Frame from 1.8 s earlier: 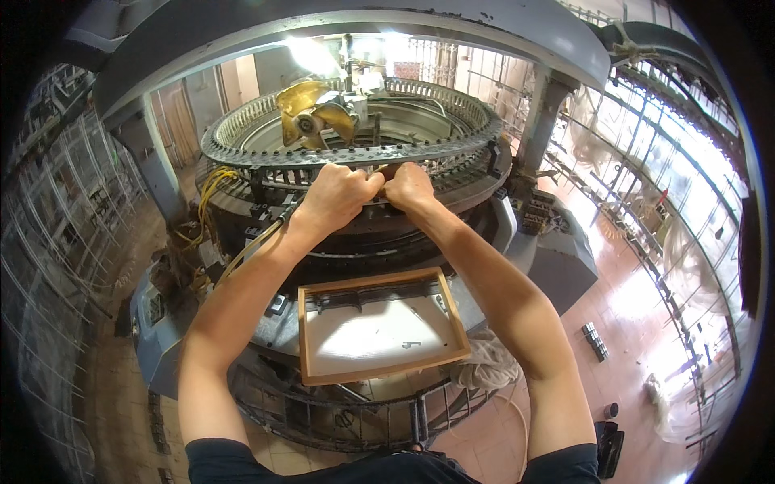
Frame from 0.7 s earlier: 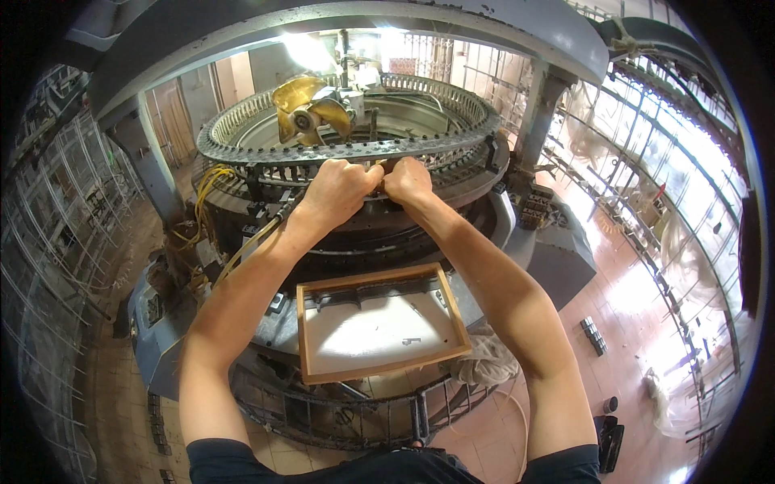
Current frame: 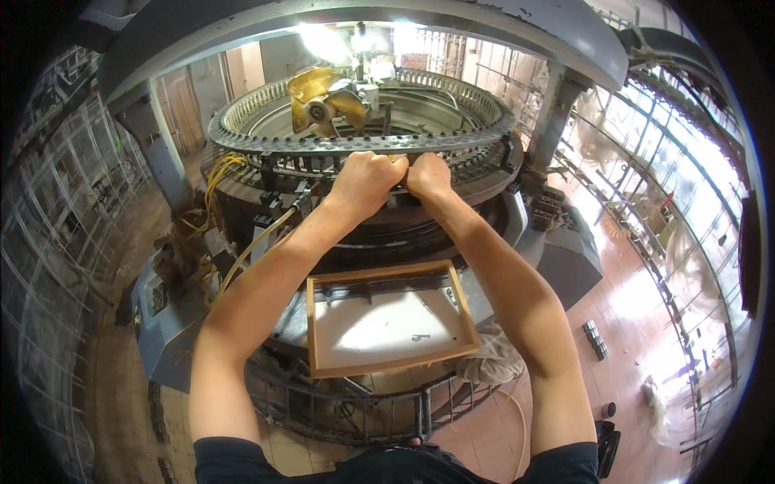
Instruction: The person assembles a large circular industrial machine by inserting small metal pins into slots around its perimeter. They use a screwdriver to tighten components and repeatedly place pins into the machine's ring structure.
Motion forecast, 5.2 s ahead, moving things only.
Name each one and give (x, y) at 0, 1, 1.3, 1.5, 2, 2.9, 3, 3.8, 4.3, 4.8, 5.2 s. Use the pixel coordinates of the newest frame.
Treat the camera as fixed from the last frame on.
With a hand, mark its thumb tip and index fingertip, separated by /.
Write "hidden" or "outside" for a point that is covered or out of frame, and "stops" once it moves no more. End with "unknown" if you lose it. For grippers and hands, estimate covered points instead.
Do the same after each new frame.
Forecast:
left hand: (383, 176)/(390, 171) (380, 179)/(388, 173) (378, 174)/(389, 169) (369, 171)/(381, 167) (369, 168)/(373, 167) (368, 165)/(369, 164) (370, 165)/(371, 164) (380, 170)/(380, 166) (379, 172)/(389, 168) (384, 174)/(392, 170) (385, 175)/(394, 170)
right hand: (404, 173)/(412, 176) (404, 172)/(408, 173) (401, 169)/(405, 175) (394, 166)/(398, 169) (383, 170)/(388, 172) (382, 167)/(381, 172) (384, 167)/(383, 171) (393, 164)/(392, 170) (406, 169)/(406, 173) (407, 172)/(411, 174) (410, 174)/(410, 173)

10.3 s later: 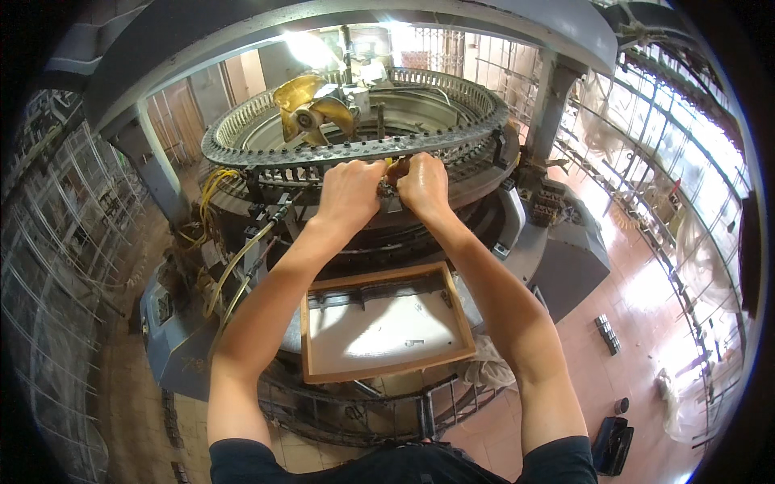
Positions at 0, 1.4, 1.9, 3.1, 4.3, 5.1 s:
bunch of small flat metal pins: (384, 185) (308, 291) (307, 290) (306, 289) (368, 267) (372, 274)
left hand: (370, 183)/(376, 175) (307, 294)/(296, 276) (305, 294)/(301, 280) (305, 290)/(302, 284) (366, 268)/(362, 262) (369, 276)/(367, 269)
right hand: (397, 178)/(396, 171) (389, 191)/(407, 200) (394, 191)/(416, 204) (404, 184)/(420, 190) (409, 180)/(415, 179) (411, 180)/(410, 178)

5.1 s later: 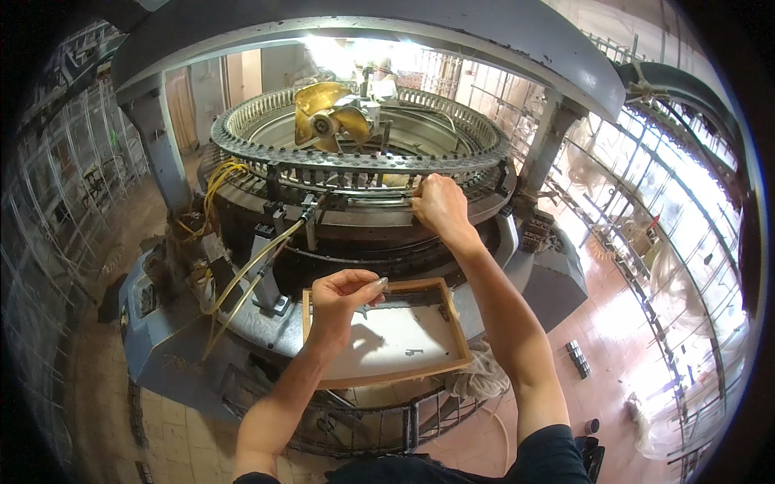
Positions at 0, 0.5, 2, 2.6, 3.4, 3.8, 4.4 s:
bunch of small flat metal pins: (381, 283) (376, 273) (378, 282) (359, 285) (391, 294) (409, 299) (400, 296)
small yellow-handled screwdriver: (415, 201) (418, 207) hidden (413, 203) (442, 288) hidden hidden
left hand: (379, 285)/(377, 278) (373, 275)/(372, 272) (376, 283)/(377, 278) (356, 284)/(357, 280) (403, 341)/(399, 328) (408, 301)/(406, 294) (396, 295)/(396, 289)
right hand: (419, 198)/(418, 196) (422, 200)/(410, 195) (416, 201)/(421, 197) (418, 195)/(413, 193) (442, 313)/(442, 312) (413, 303)/(413, 297) (407, 295)/(405, 284)

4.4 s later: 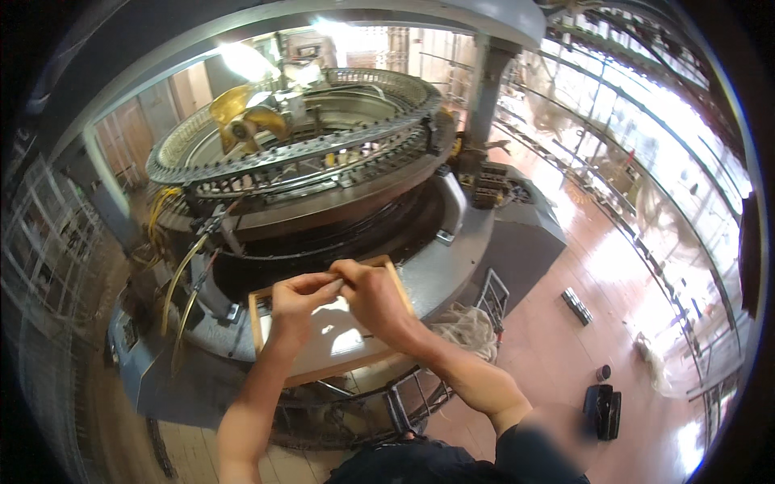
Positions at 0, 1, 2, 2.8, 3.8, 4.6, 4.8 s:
bunch of small flat metal pins: (339, 283) (336, 259) stops
small flat metal pin: hidden hidden hidden (344, 229) (330, 182) hidden hidden
left hand: (334, 283)/(335, 277) (333, 255)/(335, 253) (329, 253)/(332, 247) (333, 254)/(335, 251) stops
right hand: (341, 282)/(338, 271) (348, 259)/(351, 257) (338, 258)/(347, 261) (357, 228)/(362, 230) (339, 180)/(350, 179) (346, 182)/(345, 176) (347, 182)/(341, 176)

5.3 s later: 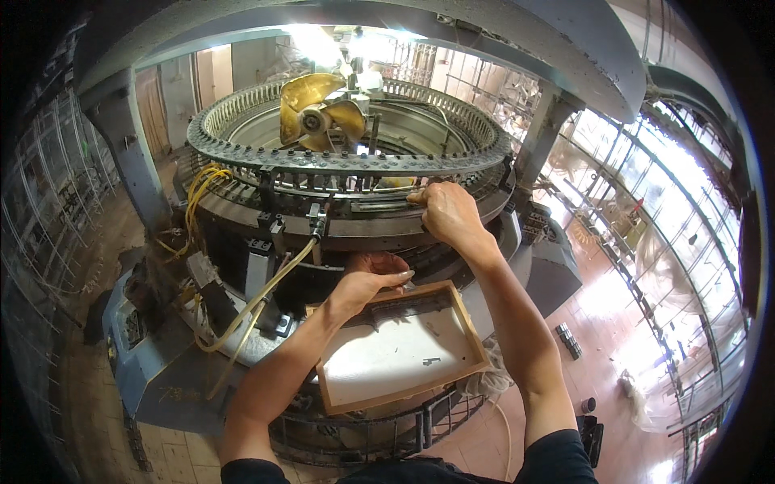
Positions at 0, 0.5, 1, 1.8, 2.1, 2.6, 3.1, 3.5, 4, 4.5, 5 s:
bunch of small flat metal pins: (409, 277) (409, 274) (394, 278) (394, 282) (393, 285) (395, 279) stops
small flat metal pin: hidden hidden hidden (404, 282) (403, 285) (420, 201) (413, 197) hidden hidden hidden hidden
left hand: (409, 275)/(408, 272) (404, 272)/(405, 268) (391, 274)/(391, 268) (389, 280)/(389, 272) (386, 281)/(387, 275) (391, 272)/(393, 267) stops
right hand: (432, 209)/(412, 197) (420, 275)/(424, 275) (407, 282)/(406, 282) (410, 281)/(410, 297) (412, 284)/(410, 290) (431, 198)/(434, 199) (423, 193)/(431, 195) (428, 203)/(420, 200) (423, 230)/(427, 229) (401, 281)/(404, 284) (406, 276)/(411, 277)

